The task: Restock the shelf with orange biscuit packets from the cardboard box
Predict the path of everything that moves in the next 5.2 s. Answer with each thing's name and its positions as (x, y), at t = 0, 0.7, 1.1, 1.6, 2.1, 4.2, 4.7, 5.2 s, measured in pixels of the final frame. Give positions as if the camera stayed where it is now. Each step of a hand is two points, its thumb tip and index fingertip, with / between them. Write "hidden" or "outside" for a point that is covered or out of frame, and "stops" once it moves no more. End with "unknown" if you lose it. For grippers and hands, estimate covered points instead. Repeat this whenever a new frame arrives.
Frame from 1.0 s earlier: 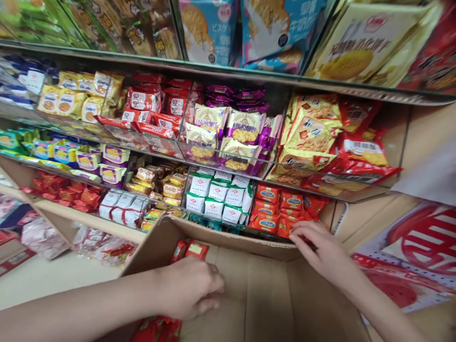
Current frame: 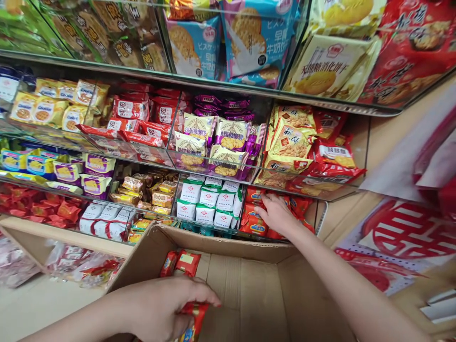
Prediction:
orange biscuit packet: (194, 312) (237, 239) (274, 208) (271, 206) (274, 205) hidden hidden hidden
left hand: (183, 326)/(219, 308) (234, 240)/(231, 221) (227, 232)/(238, 222) (251, 219)/(256, 203) (252, 222)/(256, 206) (176, 301)/(185, 289) (189, 313)/(189, 302) (238, 244)/(232, 282)
right hand: (256, 207)/(259, 196) (237, 250)/(239, 233) (273, 210)/(276, 199) (264, 210)/(264, 200) (265, 210)/(266, 201) (280, 223)/(274, 217) (283, 221)/(273, 211) (249, 271)/(244, 260)

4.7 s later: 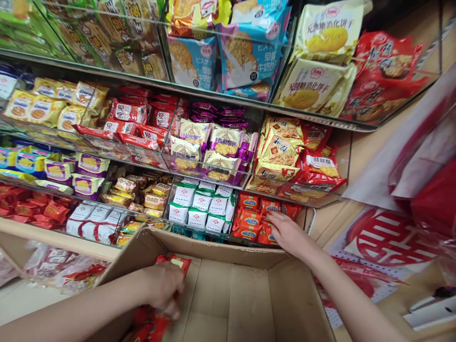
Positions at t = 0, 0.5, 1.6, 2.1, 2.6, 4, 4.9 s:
orange biscuit packet: hidden (233, 281) (275, 210) (263, 205) (265, 209) hidden hidden
orange biscuit packet: hidden hidden hidden hidden hidden (225, 286) (230, 267)
left hand: (176, 318)/(178, 307) (228, 247)/(221, 286) (236, 247)/(244, 227) (251, 246)/(247, 218) (253, 246)/(249, 216) (223, 306)/(225, 274) (228, 264)/(227, 240)
right hand: (274, 227)/(265, 217) (238, 275)/(234, 264) (277, 211)/(284, 211) (255, 204)/(258, 203) (257, 206)/(258, 209) (246, 284)/(240, 266) (243, 300)/(238, 295)

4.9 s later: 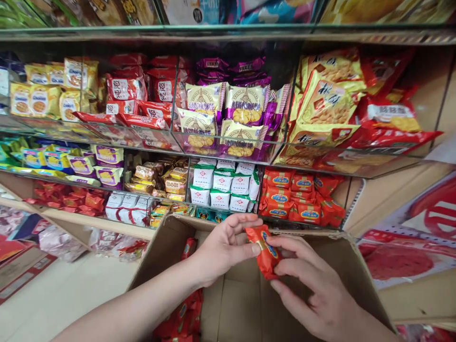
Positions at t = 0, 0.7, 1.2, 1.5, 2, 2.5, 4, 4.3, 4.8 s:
orange biscuit packet: (264, 249) (279, 255) (330, 198) (304, 186) (294, 186) (295, 183) hidden hidden hidden
left hand: (264, 248)/(256, 220) (280, 277)/(268, 230) (276, 235)/(282, 214) (299, 225)/(288, 192) (304, 218)/(286, 188) (300, 209)/(285, 183) (288, 203)/(276, 179) (285, 206)/(275, 179) (228, 310)/(236, 295)
right hand: (283, 281)/(278, 278) (286, 255)/(288, 240) (336, 200)/(339, 196) (299, 174)/(307, 175) (290, 173)/(296, 167) (287, 170)/(287, 170) (281, 182)/(279, 169) (281, 190)/(283, 171) (299, 220)/(295, 212)

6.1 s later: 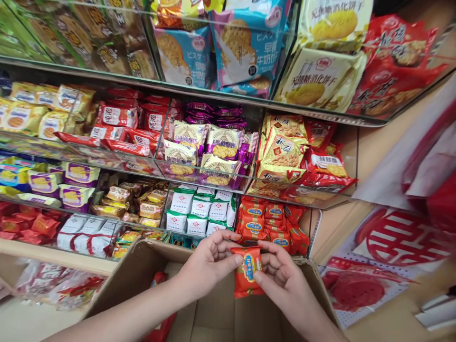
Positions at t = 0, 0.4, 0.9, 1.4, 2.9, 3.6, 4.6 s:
orange biscuit packet: (248, 270) (309, 232) (282, 220) (282, 229) (278, 227) stops
orange biscuit packet: hidden hidden hidden hidden hidden (239, 251) (230, 248)
left hand: (245, 260)/(241, 240) (234, 268)/(245, 257) (232, 273)/(245, 258) (231, 273)/(245, 258) outside/(177, 321) (243, 241)/(241, 239) (225, 256)/(232, 233)
right hand: (257, 270)/(256, 247) (313, 234)/(318, 224) (285, 219)/(295, 221) (278, 227)/(286, 228) (277, 281)/(272, 280) (249, 254)/(245, 237) (242, 261)/(236, 249)

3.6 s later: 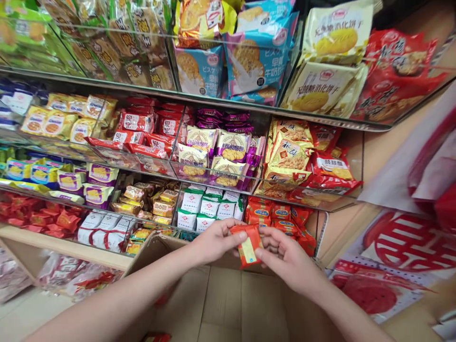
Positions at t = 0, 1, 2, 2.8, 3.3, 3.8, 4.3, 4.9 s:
orange biscuit packet: (248, 246) (239, 245) (298, 230) hidden hidden hidden hidden hidden
orange biscuit packet: hidden hidden hidden hidden hidden hidden (262, 276) (268, 268)
left hand: (252, 236)/(250, 235) (234, 250)/(240, 230) (234, 236)/(234, 237) outside unknown
right hand: (258, 249)/(253, 234) (250, 257)/(244, 246) (292, 228)/(289, 219) (283, 255)/(280, 256) (282, 255)/(281, 259) (282, 253)/(282, 260) (270, 279)/(266, 255) (274, 285)/(270, 262)

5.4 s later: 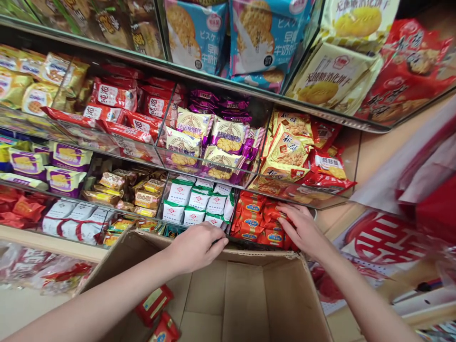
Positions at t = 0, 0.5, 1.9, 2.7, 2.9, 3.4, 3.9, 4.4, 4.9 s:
orange biscuit packet: (154, 303) (154, 303) (163, 323) (251, 265) (244, 275) (251, 271) (285, 214) (279, 210) (276, 209)
left hand: (226, 240)/(222, 248) (225, 242)/(218, 251) (178, 334)/(177, 311) (232, 252)/(230, 251) (241, 271)/(238, 246) (248, 271)/(240, 258) (223, 260)/(230, 259) (224, 261)/(230, 263) (224, 263)/(231, 264)
right hand: (282, 221)/(276, 210) (283, 218)/(280, 209) (278, 258)/(274, 252) (265, 281)/(270, 267) (264, 289)/(262, 297) (260, 290)/(259, 284) (284, 223)/(288, 214) (289, 216)/(288, 210) (279, 221)/(283, 209)

